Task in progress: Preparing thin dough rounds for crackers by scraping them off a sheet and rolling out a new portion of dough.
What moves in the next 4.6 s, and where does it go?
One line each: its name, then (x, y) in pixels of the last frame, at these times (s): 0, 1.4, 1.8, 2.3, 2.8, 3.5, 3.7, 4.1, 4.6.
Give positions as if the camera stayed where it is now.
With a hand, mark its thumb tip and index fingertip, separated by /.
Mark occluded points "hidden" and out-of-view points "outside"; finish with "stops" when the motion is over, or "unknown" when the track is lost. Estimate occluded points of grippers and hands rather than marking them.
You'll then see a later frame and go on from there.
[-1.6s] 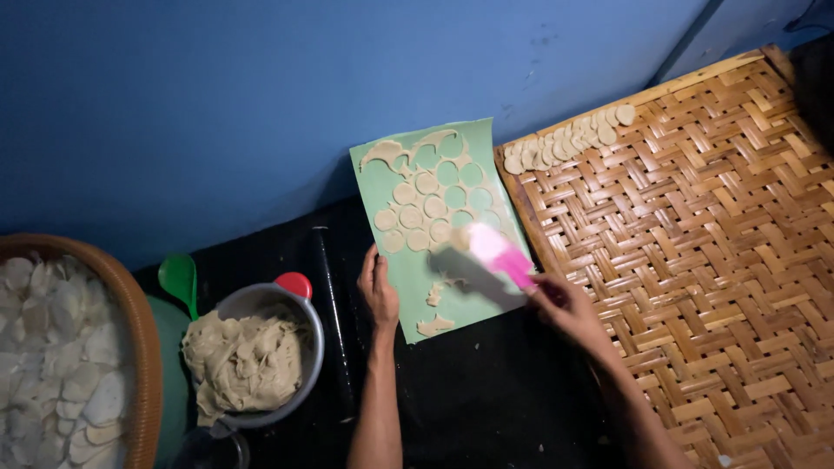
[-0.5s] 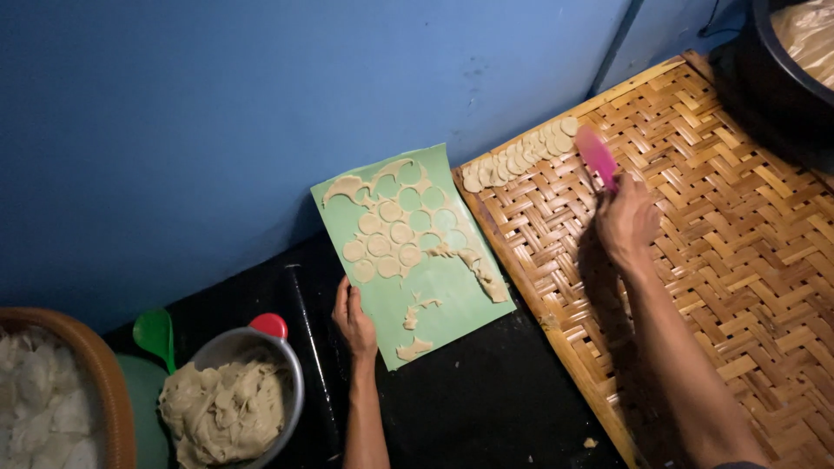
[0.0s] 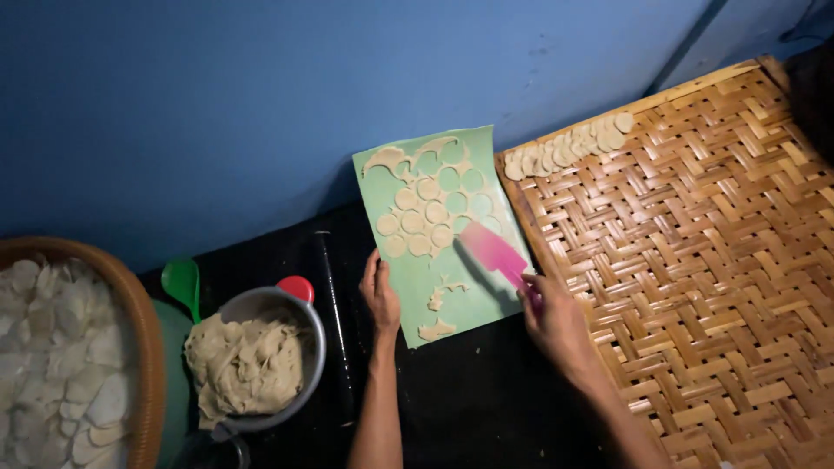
pink spatula: (495, 253) (481, 250) (480, 249) (528, 236) (514, 265) (521, 240) (531, 230) (511, 236) (538, 225)
crumpled dough round: (442, 236) (442, 236) (440, 240) (493, 209) (478, 249) (486, 225) (501, 213) (475, 213) (484, 225)
right hand: (522, 291)/(525, 276) (507, 282)/(512, 271) (511, 285)/(508, 274) (559, 278)/(548, 273) (544, 299)/(544, 292) (543, 272)/(548, 268) (550, 265)/(552, 259) (542, 275)/(534, 268) (552, 260)/(552, 256)

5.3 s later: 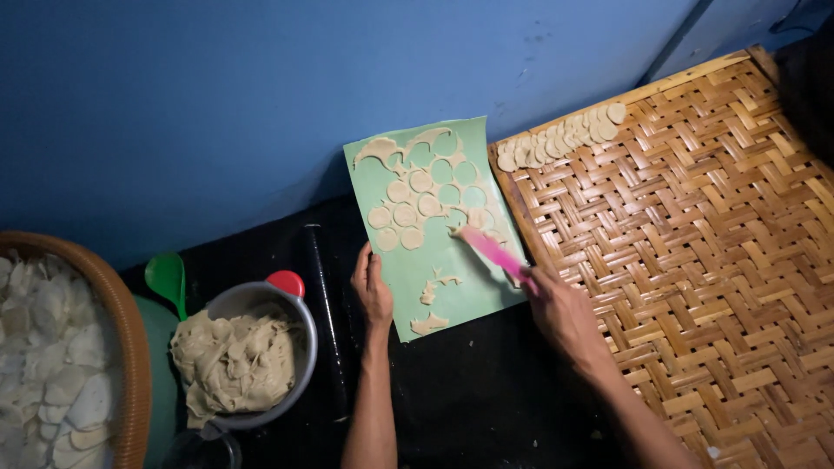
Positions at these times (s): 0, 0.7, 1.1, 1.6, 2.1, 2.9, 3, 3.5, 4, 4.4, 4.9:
pink spatula: (493, 253) (520, 235) (510, 238) (523, 221) (509, 222) (497, 229) (499, 226) (486, 225) (483, 216) (498, 219) (469, 247)
crumpled dough round: (476, 218) (476, 218) (476, 218) (472, 204) (460, 206) (459, 210) (460, 208) (453, 201) (456, 187) (468, 188) (446, 220)
right hand: (527, 282)/(521, 273) (540, 265)/(550, 258) (533, 270)/(541, 265) (550, 262)/(546, 264) (533, 254)/(541, 251) (522, 256)/(529, 248) (521, 259)/(530, 256) (506, 256)/(510, 255) (507, 254)/(503, 255) (523, 261)/(518, 259) (508, 283)/(496, 262)

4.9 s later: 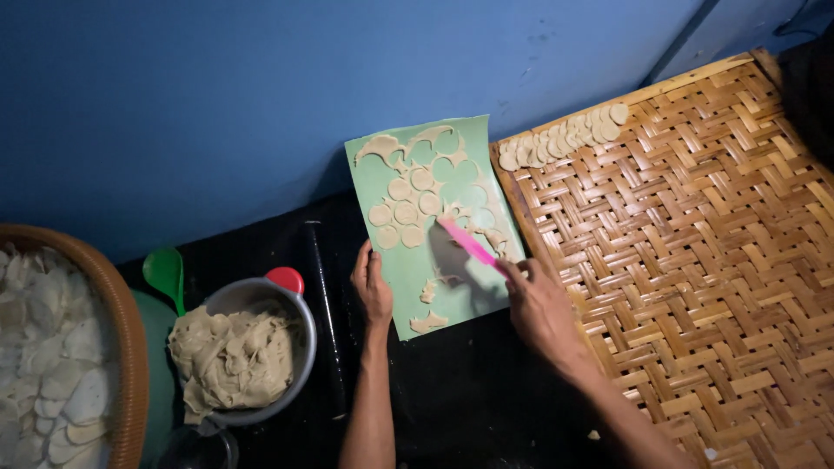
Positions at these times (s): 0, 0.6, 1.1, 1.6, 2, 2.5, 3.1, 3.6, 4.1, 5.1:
pink spatula: (472, 245) (486, 241) (478, 235) (506, 218) (508, 234) (487, 244) (486, 260) (495, 247) (497, 244) (504, 251)
right hand: (510, 282)/(498, 260) (520, 280)/(514, 258) (514, 274)/(507, 251) (532, 264)/(531, 239) (534, 275)/(538, 256) (515, 283)/(519, 268) (522, 296)/(519, 279) (534, 289)/(530, 266) (525, 282)/(535, 268) (534, 288)/(543, 282)

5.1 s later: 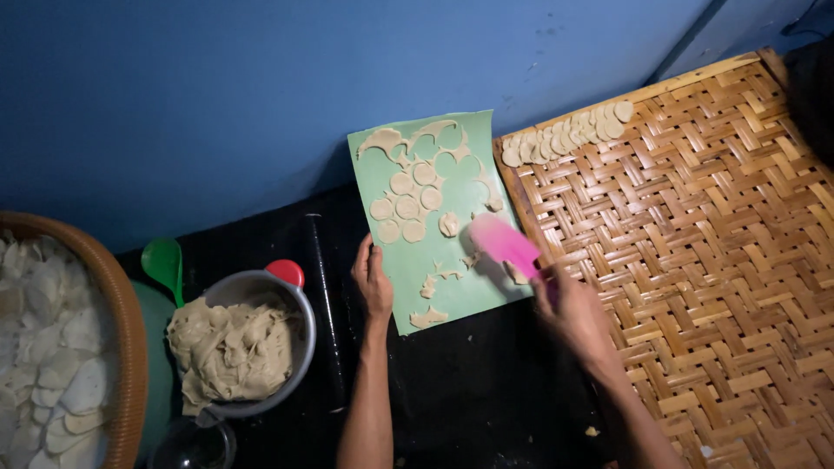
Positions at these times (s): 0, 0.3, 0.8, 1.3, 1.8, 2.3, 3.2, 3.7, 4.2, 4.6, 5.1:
pink spatula: (506, 245) (484, 243) (505, 225) (654, 155) (675, 140) (458, 248) (452, 243) (456, 246) (652, 153) (667, 121) (670, 123)
crumpled dough round: (448, 224) (448, 224) (473, 196) (635, 125) (624, 124) stops
thin dough round: (413, 231) (413, 231) (413, 231) (413, 231) (413, 231) (413, 231) (413, 231) (417, 233) (637, 123) (646, 100) (631, 105)
right hand: (535, 282)/(544, 276) (511, 276)/(520, 272) (532, 269)/(529, 268) (658, 194)/(667, 195) (678, 190)/(691, 186) (491, 287)/(495, 276) (485, 279)/(487, 267) (492, 288)/(486, 282) (656, 196)/(662, 196) (673, 155)/(683, 158) (671, 166)/(682, 168)

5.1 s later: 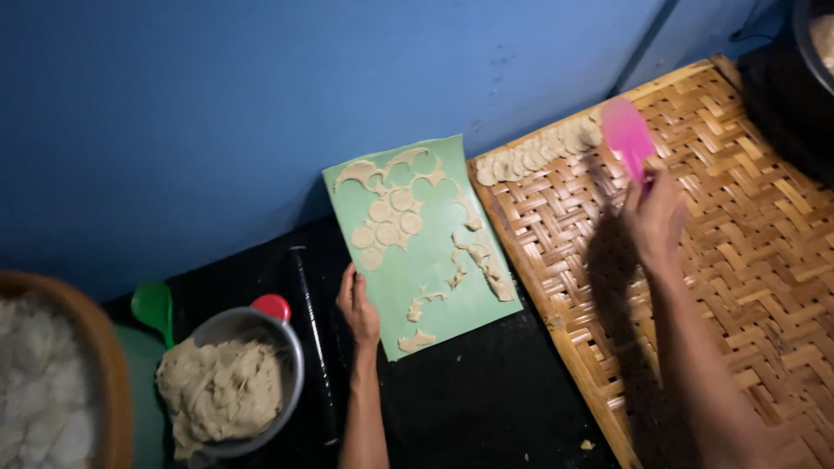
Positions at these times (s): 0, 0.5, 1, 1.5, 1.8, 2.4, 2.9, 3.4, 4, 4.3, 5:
pink spatula: (628, 137) (454, 238) (443, 238) (443, 233) (483, 223) (630, 151) (638, 148) (423, 265) (406, 269) (400, 268) (580, 186)
thin dough round: (410, 223) (410, 223) (410, 223) (411, 214) (453, 196) (607, 127) (600, 130) stops
thin dough round: (371, 259) (371, 259) (371, 259) (371, 259) (371, 259) (371, 259) (371, 259) (371, 259) (371, 259) (372, 260) (566, 161)
right hand: (634, 178)/(645, 178) (481, 272)/(486, 263) (471, 271)/(476, 261) (472, 276)/(470, 272) (510, 270)/(502, 268) (635, 187)/(643, 186) (645, 183)/(652, 184) (461, 301)/(463, 287) (443, 305)/(443, 290) (438, 304)/(437, 292) (594, 228)/(600, 224)

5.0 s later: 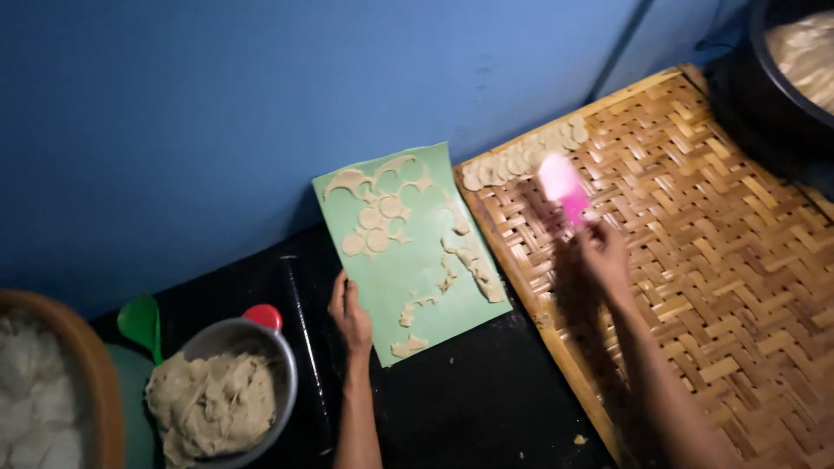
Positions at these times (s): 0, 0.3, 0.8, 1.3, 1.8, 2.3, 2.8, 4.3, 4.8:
pink spatula: (564, 188) (621, 143) (619, 130) (560, 180) (470, 279) (603, 336) (658, 370) (642, 354) (627, 349)
light green plastic sheet: (409, 253) (410, 249) (412, 249) (409, 254) (409, 268) (580, 318) (629, 353) (620, 355) (620, 356)
thin dough round: (550, 163) (602, 118) (594, 114) stops
left hand: (350, 283)/(352, 268) (353, 281)/(350, 265) (354, 279)/(354, 263) (350, 285)/(350, 270) (348, 305)/(353, 293) (504, 322)/(513, 312) (553, 338)/(561, 329) (544, 337)/(554, 335) (543, 338)/(554, 335)
right hand: (579, 228)/(585, 224) (625, 177)/(635, 177) (627, 161)/(635, 159) (576, 225)/(581, 224) (503, 331)/(508, 312) (623, 399)/(632, 389) (671, 432)/(680, 426) (662, 411)/(668, 402) (649, 402)/(655, 391)

